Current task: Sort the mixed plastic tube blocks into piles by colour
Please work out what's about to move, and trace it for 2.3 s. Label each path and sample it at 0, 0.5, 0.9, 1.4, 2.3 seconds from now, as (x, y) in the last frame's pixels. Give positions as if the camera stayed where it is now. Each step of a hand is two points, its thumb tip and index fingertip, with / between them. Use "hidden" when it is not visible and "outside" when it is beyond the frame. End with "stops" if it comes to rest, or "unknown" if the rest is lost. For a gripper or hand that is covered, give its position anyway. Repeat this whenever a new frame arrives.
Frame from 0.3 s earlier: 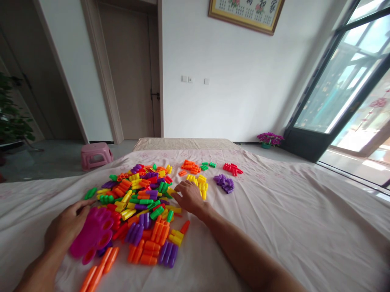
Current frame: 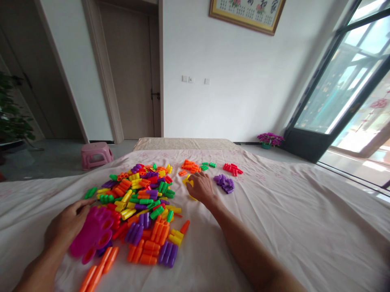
bunch of yellow tube blocks: (190, 187) (200, 179) (202, 188) hidden hidden
green tube block: (170, 193) (170, 193) (170, 194) (179, 184) (178, 184)
right hand: (188, 183)/(189, 183) (185, 187)/(185, 187) (172, 196)/(173, 194) (183, 185)/(182, 184) (184, 185)/(182, 184)

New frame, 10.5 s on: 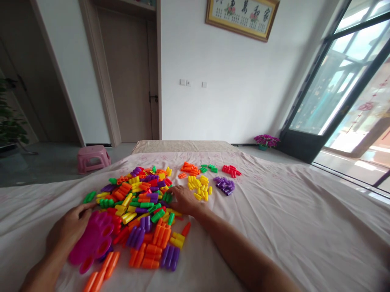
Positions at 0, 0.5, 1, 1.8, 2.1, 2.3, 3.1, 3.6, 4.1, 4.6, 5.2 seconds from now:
green tube block: (168, 197) (202, 170) hidden hidden hidden hidden hidden hidden hidden hidden hidden
purple tube block: hidden hidden (164, 202) (168, 201) (202, 177) (219, 178) hidden hidden hidden hidden hidden
yellow tube block: hidden hidden (178, 213) (178, 213) (178, 213) (178, 213) (178, 213) (177, 206) (202, 179) hidden hidden
yellow tube block: hidden hidden hidden hidden (172, 209) (172, 209) (172, 209) (172, 209) (172, 209) (171, 207) (175, 202)
right hand: (169, 206)/(167, 194) (197, 174)/(199, 170) (199, 175)/(198, 170) (171, 202)/(173, 201) (201, 178)/(205, 179) (220, 177)/(222, 178) (185, 206)/(180, 202) (184, 206)/(178, 202) (205, 180)/(202, 179) (177, 206)/(175, 204) (180, 201)/(180, 200)

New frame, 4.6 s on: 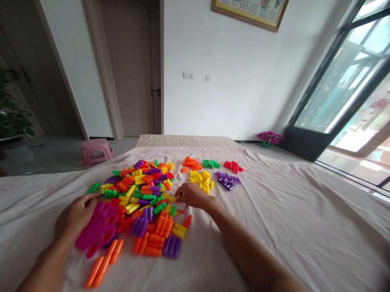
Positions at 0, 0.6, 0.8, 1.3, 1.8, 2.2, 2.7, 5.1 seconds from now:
yellow tube block: (173, 199) (177, 194) (191, 180) hidden hidden hidden hidden hidden
bunch of orange and purple tube blocks: (158, 240) (158, 240) (158, 240) (158, 240) (157, 222) (159, 218) hidden (150, 231)
yellow double tube block: (179, 231) (179, 231) (179, 231) (179, 231) (177, 223) (176, 216) (178, 219) (178, 219)
orange single tube block: (188, 221) (188, 221) (188, 221) (188, 221) (185, 212) stops
magenta paw-shaped plastic tray: (97, 227) (97, 227) (97, 227) (97, 227) (97, 227) (97, 227) (97, 227) (89, 231)
left hand: (97, 196)/(98, 197) (97, 199)/(99, 198) (98, 198)/(99, 197) (156, 211)/(162, 205) (182, 234)/(185, 236) (170, 215)/(166, 210) (165, 209)/(163, 207) (87, 201)/(89, 202)
right hand: (179, 199)/(176, 196) (182, 194)/(181, 193) (195, 181)/(194, 179) (185, 197)/(182, 194) (177, 202)/(169, 197) (175, 208)/(169, 202) (173, 201)/(170, 200) (179, 204)/(175, 198)

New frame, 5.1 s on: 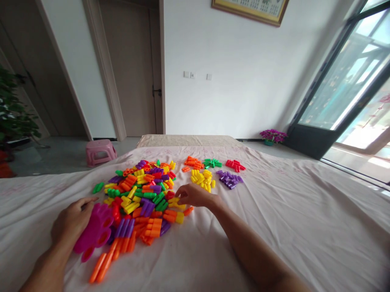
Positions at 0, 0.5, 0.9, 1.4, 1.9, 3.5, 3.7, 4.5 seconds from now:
yellow tube block: (174, 200) (205, 173) hidden hidden hidden hidden hidden hidden
yellow double tube block: hidden (174, 202) (174, 202) (175, 198) (205, 173) hidden hidden hidden
red tube block: (170, 195) (170, 195) (170, 195) (170, 195) (170, 195) (224, 164) (236, 165) hidden
right hand: (180, 202)/(176, 197) (205, 170)/(203, 169) (181, 197)/(178, 195) (180, 199)/(178, 194) (209, 172)/(209, 169) (224, 165)/(222, 164) (236, 167)/(236, 163) (184, 203)/(183, 200)

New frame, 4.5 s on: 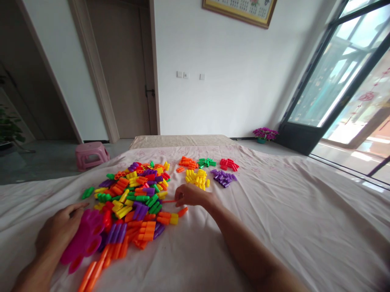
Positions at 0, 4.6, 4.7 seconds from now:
thin orange stick: (169, 202) (129, 221) (129, 221)
yellow double tube block: (174, 219) (171, 211) (172, 210)
right hand: (178, 204)/(177, 201) (167, 220)/(167, 208) (166, 222)/(168, 211)

